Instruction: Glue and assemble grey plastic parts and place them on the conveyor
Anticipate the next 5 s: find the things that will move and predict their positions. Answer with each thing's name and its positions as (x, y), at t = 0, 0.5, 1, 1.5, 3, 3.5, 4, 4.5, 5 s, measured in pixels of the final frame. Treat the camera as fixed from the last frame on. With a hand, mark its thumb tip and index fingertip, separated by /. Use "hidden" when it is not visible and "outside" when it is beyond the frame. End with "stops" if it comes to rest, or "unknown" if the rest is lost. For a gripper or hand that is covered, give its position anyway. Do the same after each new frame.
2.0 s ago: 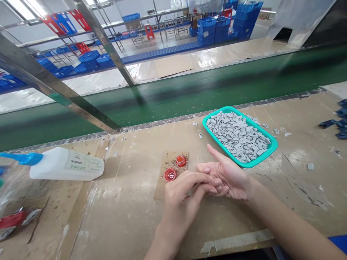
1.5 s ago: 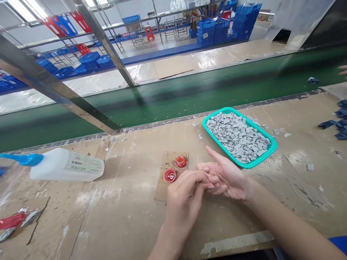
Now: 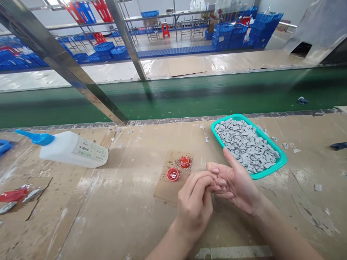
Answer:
left hand: (210, 185)/(220, 190) (212, 185)/(220, 186) (210, 189)/(224, 186) (214, 190)/(215, 180) (203, 182)/(205, 181) (197, 181)/(202, 174) (197, 183)/(202, 178) (199, 181)/(202, 179) (202, 185)/(206, 182)
right hand: (222, 150)/(219, 173) (220, 151)/(218, 173) (223, 150)/(219, 174) (257, 163)/(229, 172) (235, 230)/(212, 188) (218, 234)/(208, 189) (217, 243)/(208, 194) (208, 233)/(207, 197) (217, 246)/(213, 204)

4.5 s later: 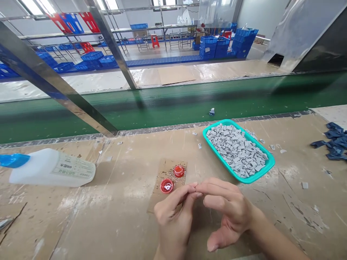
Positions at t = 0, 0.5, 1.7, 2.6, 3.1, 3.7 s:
dark blue and grey plastic part: (212, 112) (212, 112) (212, 112) (170, 117) (134, 192) (167, 191)
small grey plastic piece: hidden hidden hidden (193, 170) (181, 174) (184, 182)
left hand: (194, 193)/(197, 191) (197, 197)/(201, 194) (173, 182)/(181, 193) (171, 121)/(171, 119) (140, 192)/(136, 186) (170, 197)/(166, 188)
right hand: (205, 253)/(202, 211) outside/(209, 218) (224, 152)/(224, 153) (196, 169)/(196, 167) (181, 173)/(183, 175) (186, 181)/(189, 184)

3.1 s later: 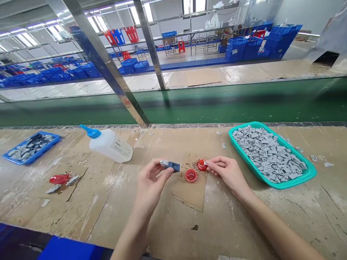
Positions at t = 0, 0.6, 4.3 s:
dark blue and grey plastic part: (170, 165) (195, 174) hidden
small grey plastic piece: (205, 162) (211, 168) hidden
left hand: (173, 168)/(170, 164) (198, 178)/(194, 170) unknown
right hand: (207, 162)/(207, 165) (214, 166)/(214, 171) (258, 138)/(258, 141)

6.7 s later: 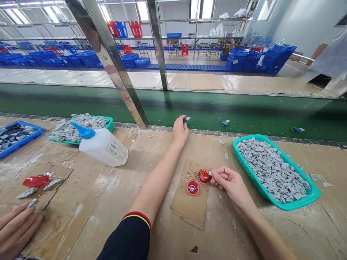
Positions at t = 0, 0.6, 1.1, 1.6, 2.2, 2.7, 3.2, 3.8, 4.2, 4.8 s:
dark blue and grey plastic part: (186, 120) (195, 115) (195, 115) (195, 115) (195, 115) (195, 115) hidden hidden hidden hidden
dark blue and grey plastic part: (225, 123) (225, 123) (207, 125) (213, 164) (210, 169) (205, 158) (190, 133) (179, 117) stops
dark blue and grey plastic part: (297, 130) (297, 130) (297, 130) (297, 130) (297, 130) (297, 130) (297, 130) (255, 119) (283, 134) (179, 196)
small grey plastic piece: (210, 173) (213, 171) (229, 168) (237, 171) hidden hidden hidden hidden hidden hidden
small grey plastic piece: hidden hidden hidden hidden hidden hidden hidden hidden (237, 160) (211, 177)
left hand: (185, 124)/(187, 117) (207, 120)/(207, 117) (209, 127)/(210, 122) (220, 169)/(221, 163) (220, 173)/(231, 171) (236, 171)/(234, 152) (199, 120)/(199, 108) (233, 123)/(232, 118) (209, 131)/(208, 126) (180, 194)/(170, 187)
right hand: (212, 170)/(212, 177) (214, 167)/(214, 174) (233, 164)/(230, 172) (244, 171)/(240, 176) (235, 173)/(229, 172) (246, 165)/(237, 171) (257, 163)/(252, 165) (266, 157)/(255, 150) (245, 167)/(235, 164) (213, 177)/(212, 179)

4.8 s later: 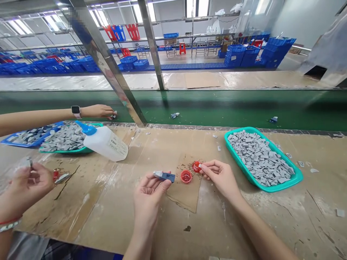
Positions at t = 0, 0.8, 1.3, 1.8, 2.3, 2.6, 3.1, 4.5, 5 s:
dark blue and grey plastic part: (164, 176) (189, 174) (201, 173) (233, 156) (232, 109) (226, 115) (182, 111) hidden (175, 91)
dark blue and grey plastic part: (273, 120) (273, 120) (273, 120) (273, 120) (273, 120) (273, 120) (273, 120) (201, 113) (185, 165)
small grey plastic piece: (201, 166) (200, 175) hidden hidden hidden hidden hidden hidden hidden
left hand: (171, 180)/(163, 175) (195, 182)/(187, 175) (199, 183)/(195, 178) (210, 172)/(207, 162) (202, 130)/(204, 128) (203, 133)/(201, 128) (182, 120)/(181, 116) (200, 119)/(199, 114) (187, 168)/(181, 161)
right hand: (201, 166)/(202, 168) (203, 174)/(203, 178) (203, 178)/(202, 179) (211, 167)/(210, 171) (245, 154)/(245, 157) (242, 154)/(241, 157) (251, 145)/(247, 146) (202, 162)/(202, 166) (211, 162)/(209, 165)

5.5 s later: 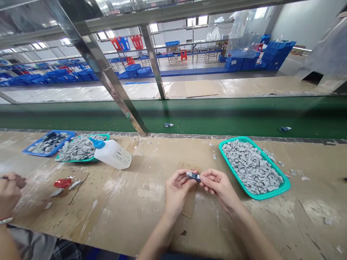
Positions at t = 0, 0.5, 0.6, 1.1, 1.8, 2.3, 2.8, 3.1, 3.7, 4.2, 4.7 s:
dark blue and grey plastic part: (193, 176) (199, 170) (200, 166) (188, 155) (163, 153) (154, 158) (154, 158) (173, 146) (199, 116) stops
dark blue and grey plastic part: (285, 129) (285, 129) (285, 129) (285, 129) (285, 129) (285, 129) (285, 129) (285, 129) (285, 129) (217, 133) (209, 174)
small grey plastic piece: hidden hidden hidden hidden (207, 166) (196, 172) (196, 172) (204, 170) (205, 168) (213, 164) (206, 176)
left hand: (196, 180)/(192, 173) (200, 181)/(197, 166) (197, 177)/(194, 163) (176, 165)/(174, 158) (168, 164)/(165, 155) (167, 166)/(165, 157) (168, 166)/(165, 157) (177, 152)/(176, 143) (216, 125)/(214, 120) (203, 140)/(202, 136) (200, 178)/(194, 171)
right hand: (201, 176)/(202, 179) (202, 175)/(203, 176) (206, 171)/(206, 173) (239, 164)/(242, 164) (210, 166)/(209, 165) (197, 171)/(197, 175) (197, 172)/(198, 175) (205, 170)/(206, 174) (208, 167)/(206, 172) (217, 165)/(214, 168) (209, 175)/(209, 178)

